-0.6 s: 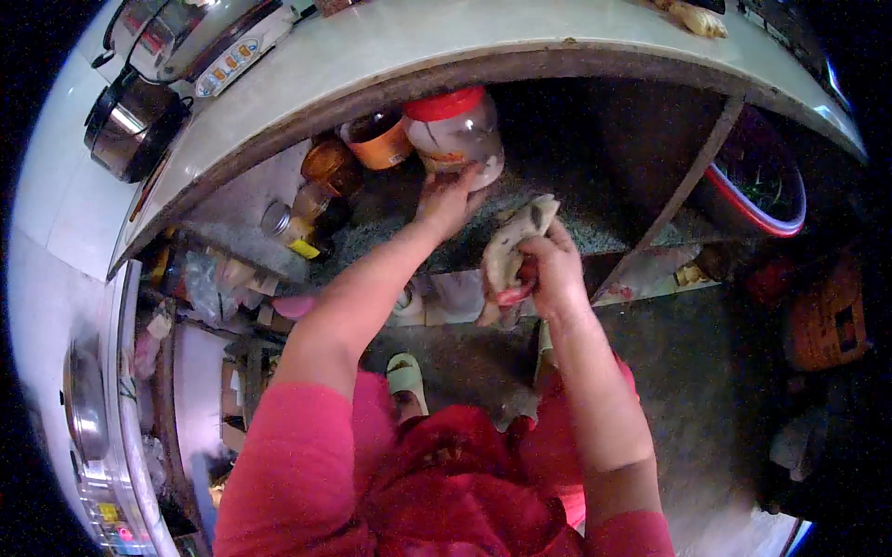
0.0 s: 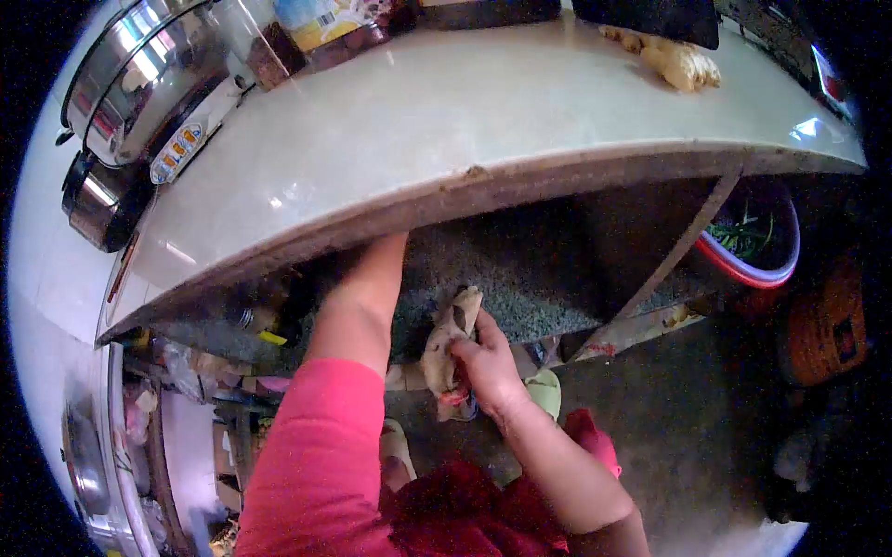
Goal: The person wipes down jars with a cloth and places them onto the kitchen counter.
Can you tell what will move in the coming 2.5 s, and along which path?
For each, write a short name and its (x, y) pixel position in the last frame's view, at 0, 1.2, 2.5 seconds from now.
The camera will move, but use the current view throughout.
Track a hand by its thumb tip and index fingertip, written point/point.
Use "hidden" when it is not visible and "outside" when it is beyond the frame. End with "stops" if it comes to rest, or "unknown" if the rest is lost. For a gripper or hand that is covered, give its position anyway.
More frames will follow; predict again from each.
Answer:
left hand: (428, 192)/(421, 167) outside outside
right hand: (449, 339)/(454, 307) (485, 312)/(475, 305) (458, 330)/(456, 310)

